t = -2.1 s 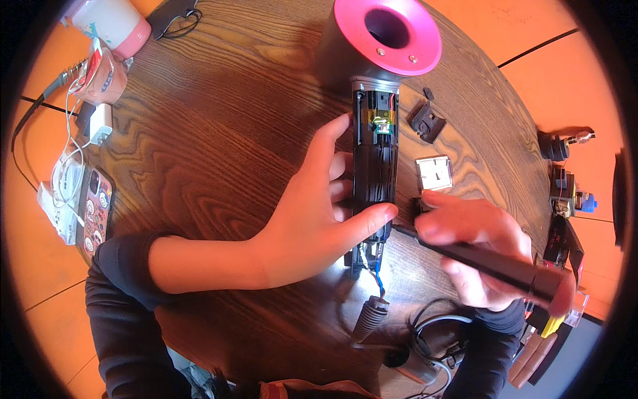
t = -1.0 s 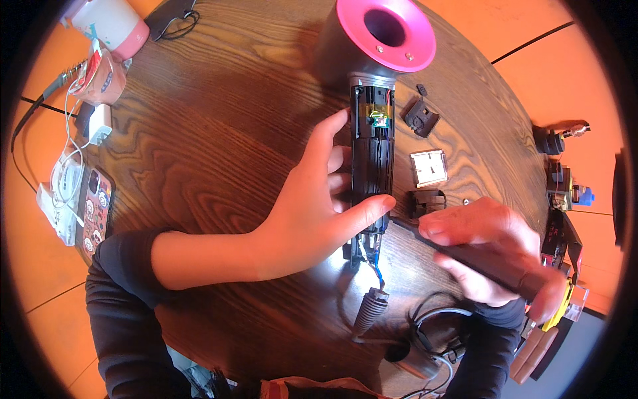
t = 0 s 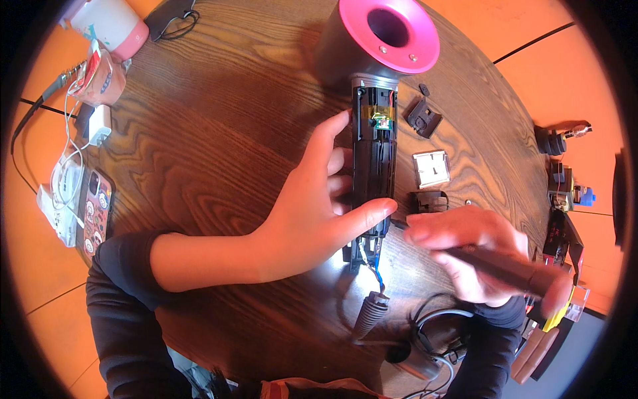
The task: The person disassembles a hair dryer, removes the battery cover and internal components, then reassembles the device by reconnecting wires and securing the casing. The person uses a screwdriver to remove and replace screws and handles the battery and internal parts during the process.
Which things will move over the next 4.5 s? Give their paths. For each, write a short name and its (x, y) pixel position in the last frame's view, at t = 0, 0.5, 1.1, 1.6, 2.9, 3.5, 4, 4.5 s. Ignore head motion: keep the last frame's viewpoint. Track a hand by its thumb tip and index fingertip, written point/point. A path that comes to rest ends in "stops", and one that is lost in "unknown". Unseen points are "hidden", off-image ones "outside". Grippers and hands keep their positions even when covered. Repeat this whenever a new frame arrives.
pink and gray hair dryer: (376, 122) (375, 122) (373, 123) (375, 124) (344, 119) (342, 78) (330, 79) (327, 82)
gray precision screwdriver: (483, 260) (476, 252) (478, 246) (472, 261) (490, 206) (432, 232) (424, 223) (417, 220)
left hand: (389, 206)/(346, 116) (383, 204)/(347, 116) (382, 202)/(347, 115) (384, 209)/(347, 118) (357, 192)/(356, 112) (353, 150)/(345, 82) (349, 144)/(330, 88) (345, 141)/(322, 91)
right hand: (421, 260)/(435, 245) (420, 258)/(430, 240) (424, 259)/(440, 233) (425, 266)/(438, 226) (504, 226)/(583, 168) (456, 263)/(500, 227) (469, 249)/(502, 182) (460, 233)/(504, 177)

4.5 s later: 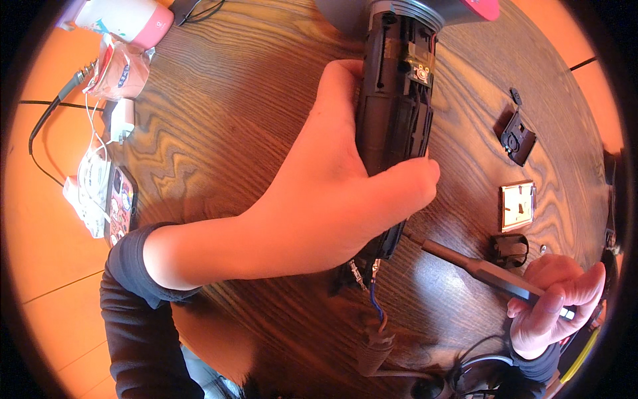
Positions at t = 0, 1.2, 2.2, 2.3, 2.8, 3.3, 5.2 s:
pink and gray hair dryer: (401, 72) (407, 82) (402, 81) (400, 80) (399, 80) (396, 76) (436, 94)
gray precision screwdriver: (490, 274) (453, 274) (461, 293) (464, 291) (461, 288) (467, 287) (570, 301)
left hand: (424, 162)/(392, 85) (427, 172)/(392, 95) (429, 162)/(403, 115) (429, 164)/(401, 117) (429, 162)/(401, 123) (432, 156)/(402, 162) (475, 205)/(439, 100)
right hand: (532, 300)/(593, 241) (472, 313)/(471, 281) (484, 319)/(459, 306) (476, 324)/(472, 313) (484, 323)/(501, 282) (486, 326)/(504, 296) unknown

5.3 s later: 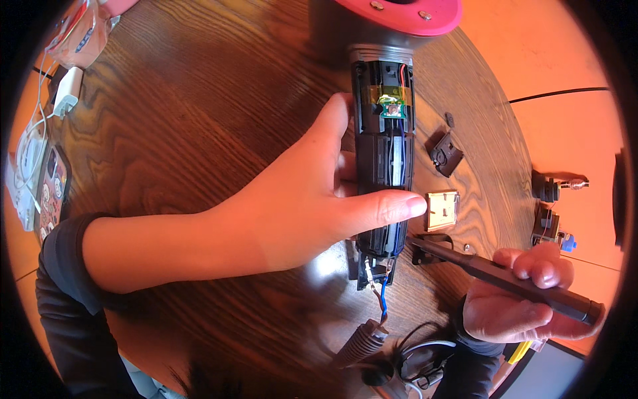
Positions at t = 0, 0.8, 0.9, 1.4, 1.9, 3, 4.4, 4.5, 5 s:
pink and gray hair dryer: (385, 110) (376, 108) (374, 107) (366, 103) (369, 105) (367, 109) (371, 108) (368, 108) (398, 122)
gray precision screwdriver: (503, 278) (543, 310) (523, 307) (495, 260) (477, 325) (505, 254) (482, 290) (481, 292) (564, 277)
left hand: (410, 206)/(382, 116) (407, 187)/(376, 117) (402, 187)/(375, 118) (390, 188)/(372, 118) (390, 186)/(372, 121) (391, 189)/(371, 121) (391, 189)/(375, 124) (393, 190)/(374, 124) (413, 216)/(409, 128)
right hand: (517, 326)/(553, 289) (526, 358)/(512, 323) (494, 345)/(493, 305) (439, 283)/(477, 235) (465, 314)/(477, 374) (457, 278)/(468, 243) (442, 310)/(460, 278) (437, 299)/(466, 265) unknown

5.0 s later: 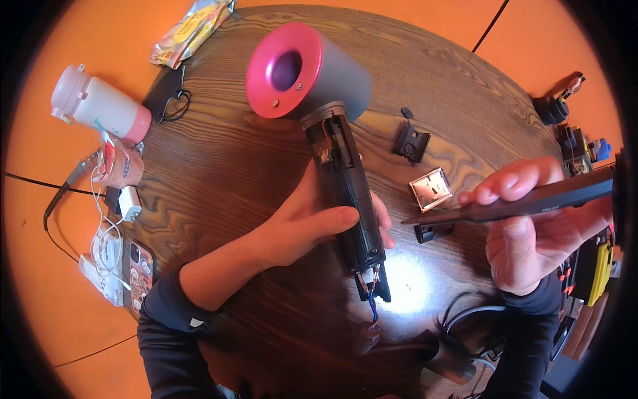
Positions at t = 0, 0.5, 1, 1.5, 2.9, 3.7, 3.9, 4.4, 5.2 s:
pink and gray hair dryer: (335, 154) (327, 146) (330, 147) (331, 143) (351, 159) (319, 147) (320, 147) (321, 149) (303, 143)
gray precision screwdriver: (518, 205) (487, 230) (472, 230) (437, 242) (386, 255) (408, 241) (402, 244) (392, 246) (479, 170)
left hand: (352, 212)/(360, 146) (358, 204)/(346, 143) (365, 204)/(340, 154) (359, 195)/(327, 148) (361, 207)/(352, 155) (352, 167)/(344, 165) (353, 168)/(344, 167) (354, 168)/(342, 167) (327, 164)/(335, 154)
right hand: (500, 230)/(614, 166) (447, 252)/(531, 194) (435, 262)/(495, 224) (451, 271)/(468, 251) (431, 273)/(406, 256) (406, 252)/(399, 234) (410, 263)/(403, 239) (429, 262)/(412, 248) (497, 220)/(482, 185)

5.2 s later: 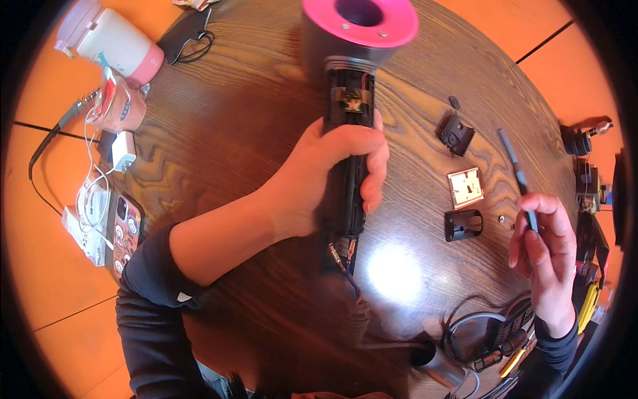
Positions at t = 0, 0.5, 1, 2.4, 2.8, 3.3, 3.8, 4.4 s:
pink and gray hair dryer: (350, 105) (359, 113) (369, 131) stops
gray precision screwdriver: (520, 180) (561, 182) (528, 173) (513, 176) (511, 179) (512, 175) (514, 173) (505, 170)
left hand: (377, 134)/(383, 126) (369, 131)/(372, 127) (378, 154)/(372, 131) (388, 153)/(375, 109) (388, 154)/(375, 109) (388, 160)/(364, 107) (390, 158)/(361, 103) (387, 165)/(361, 98)
right hand: (527, 234)/(521, 196) (574, 200)/(564, 169) (556, 165)/(538, 152) (538, 164)/(524, 165) (536, 166)/(523, 167) (536, 166)/(522, 165) (539, 163)/(525, 163) (489, 209)/(502, 205)

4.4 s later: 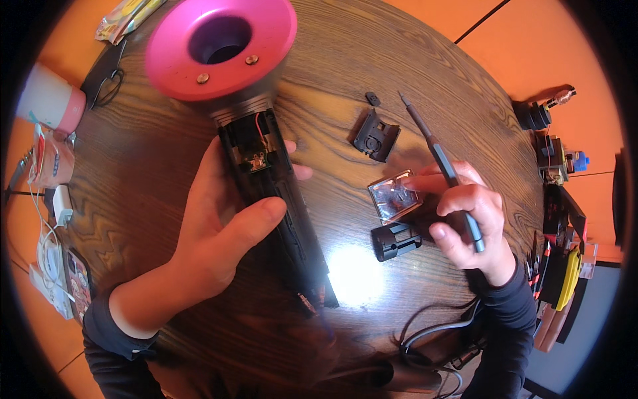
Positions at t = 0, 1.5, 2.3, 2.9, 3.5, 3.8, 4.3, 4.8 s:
pink and gray hair dryer: (256, 162) (283, 146) (272, 154) stops
gray precision screwdriver: (446, 168) (470, 145) (449, 216) (445, 264) (470, 216) (481, 227) (475, 273) (478, 272)
tiny metal screw: hidden (417, 178) (349, 307) (336, 282) (337, 259) (338, 258) (343, 266) (342, 266)
left hand: (277, 199)/(259, 117) (314, 190)/(296, 121) (328, 305)/(322, 287) (312, 281)/(319, 268) (313, 266)/(318, 248) (315, 267)/(320, 249) (322, 267)/(322, 260) (322, 268)/(323, 261)
right hand: (430, 216)/(446, 209) (421, 177)/(461, 166) (351, 307)/(433, 294) (445, 378)/(435, 316) (549, 219)/(538, 94) (508, 243)/(592, 123) unknown

